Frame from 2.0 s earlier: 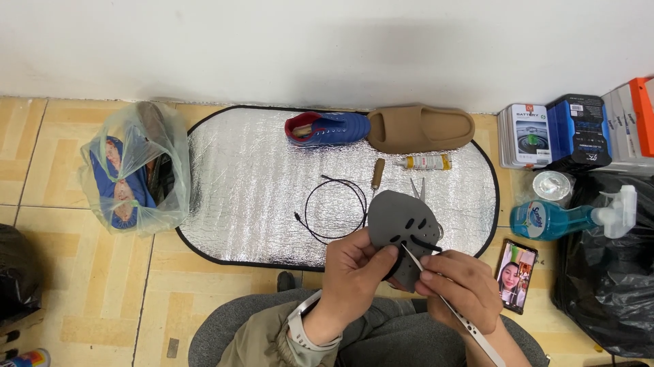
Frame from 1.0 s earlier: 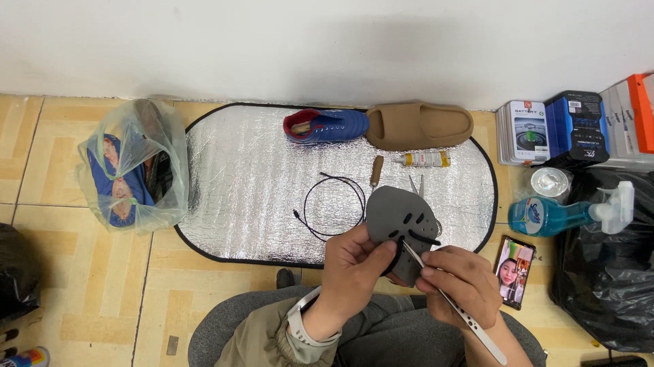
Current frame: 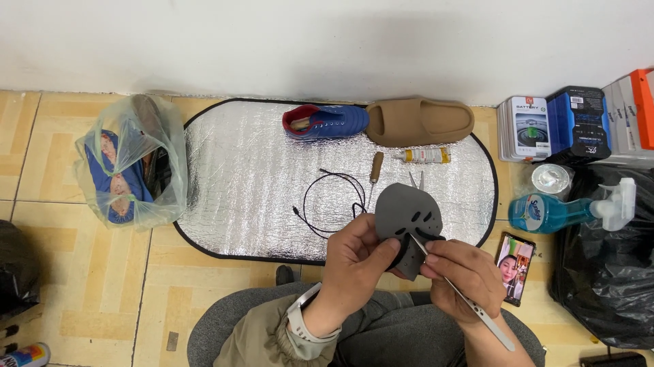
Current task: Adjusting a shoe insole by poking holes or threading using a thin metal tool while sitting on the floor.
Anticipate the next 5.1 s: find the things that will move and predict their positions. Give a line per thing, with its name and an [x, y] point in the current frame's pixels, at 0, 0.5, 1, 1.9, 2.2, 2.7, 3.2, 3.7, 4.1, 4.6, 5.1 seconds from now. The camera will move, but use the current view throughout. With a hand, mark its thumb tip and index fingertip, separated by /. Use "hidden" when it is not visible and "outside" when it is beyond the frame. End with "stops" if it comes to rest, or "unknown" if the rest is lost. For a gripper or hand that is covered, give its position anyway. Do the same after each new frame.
gray perforated insole with black lace: [408, 226] [402, 227] [400, 223] [403, 224] [402, 224] [402, 224] [401, 224] [395, 217] [394, 224] [395, 222] [395, 216]
metal tweezers: [462, 295] [465, 284] [468, 286] [464, 287] [461, 294] [459, 294] [457, 297] [457, 290] [459, 294] [573, 280] [553, 298]
left hand: [393, 246]/[402, 228] [389, 244]/[398, 220] [382, 235]/[393, 229] [388, 240]/[400, 234] [386, 239]/[398, 234] [386, 239]/[399, 234] [384, 238]/[396, 229] [380, 232]/[392, 222] [377, 235]/[384, 229] [372, 223]/[382, 212] [375, 217]/[384, 207]
right hand: [421, 261]/[430, 262] [418, 260]/[425, 257] [424, 264]/[433, 257] [419, 263]/[429, 260] [423, 268]/[430, 265] [421, 265]/[427, 267] [421, 270]/[429, 267] [422, 259]/[434, 257] [428, 266]/[449, 265] [546, 265]/[547, 259] [547, 315]/[537, 299]

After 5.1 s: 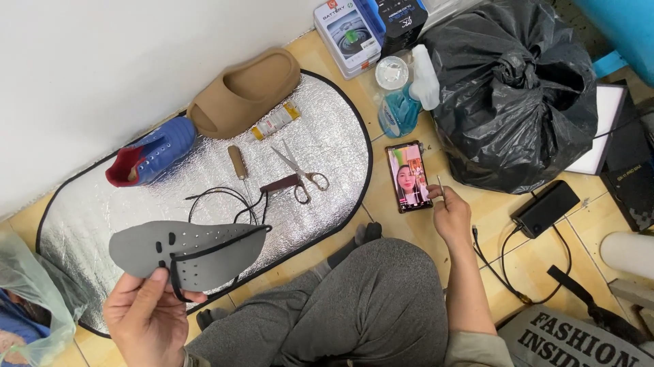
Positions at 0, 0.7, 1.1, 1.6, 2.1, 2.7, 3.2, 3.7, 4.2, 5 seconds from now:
gray perforated insole with black lace: [188, 253] [190, 252] [189, 253] [194, 253] [170, 268] [171, 263] [174, 264] [177, 265] stops
metal tweezers: [441, 190] [429, 191] [430, 192] [457, 179] [428, 156] [420, 192] [420, 193] [416, 179] [438, 190] [436, 177]
left hand: [155, 275]/[162, 256] [159, 273]/[167, 257] [159, 275]/[165, 257] [169, 277]/[177, 266] [151, 298]/[156, 277] [147, 293]/[152, 273] [149, 293]/[154, 273] [151, 293]/[156, 273] [154, 294]/[159, 274] [156, 299]/[159, 279]
right hand: [443, 208]/[430, 199] [435, 207]/[421, 198] [437, 207]/[423, 199] [442, 185]/[428, 179] [421, 167]/[412, 174] [420, 199]/[418, 194] [418, 195]/[419, 198] [414, 188]/[416, 176] [435, 193]/[429, 189] [429, 182]/[419, 185]

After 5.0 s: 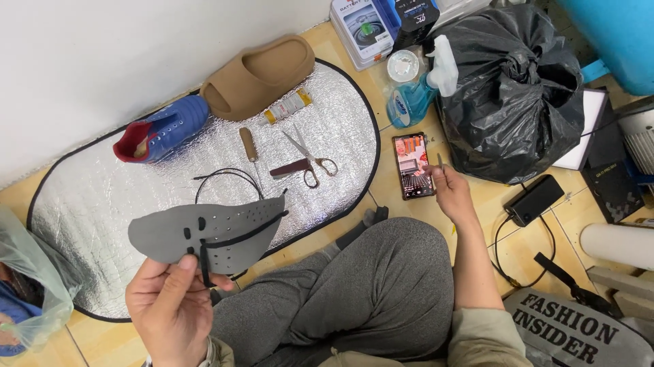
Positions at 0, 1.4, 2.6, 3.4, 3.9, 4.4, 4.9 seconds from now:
metal tweezers: [441, 165] [446, 177] [450, 177] [450, 179] [451, 179] [452, 179] [430, 181]
right hand: [435, 170]/[425, 173] [441, 182]/[432, 181] [445, 182]/[436, 184] [445, 184]/[435, 187] [446, 183]/[436, 185] [447, 183]/[435, 184] [426, 184]/[417, 185]

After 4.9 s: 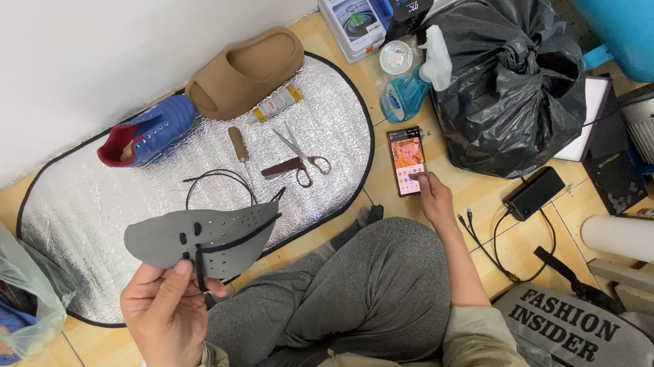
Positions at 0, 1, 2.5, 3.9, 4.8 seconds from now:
metal tweezers: [426, 174] [420, 176] [418, 177] [433, 146] [423, 144]
right hand: [422, 177]/[413, 179] [418, 179]/[412, 183] [416, 181]/[411, 184] [429, 153]/[421, 156] [420, 149]/[414, 152]

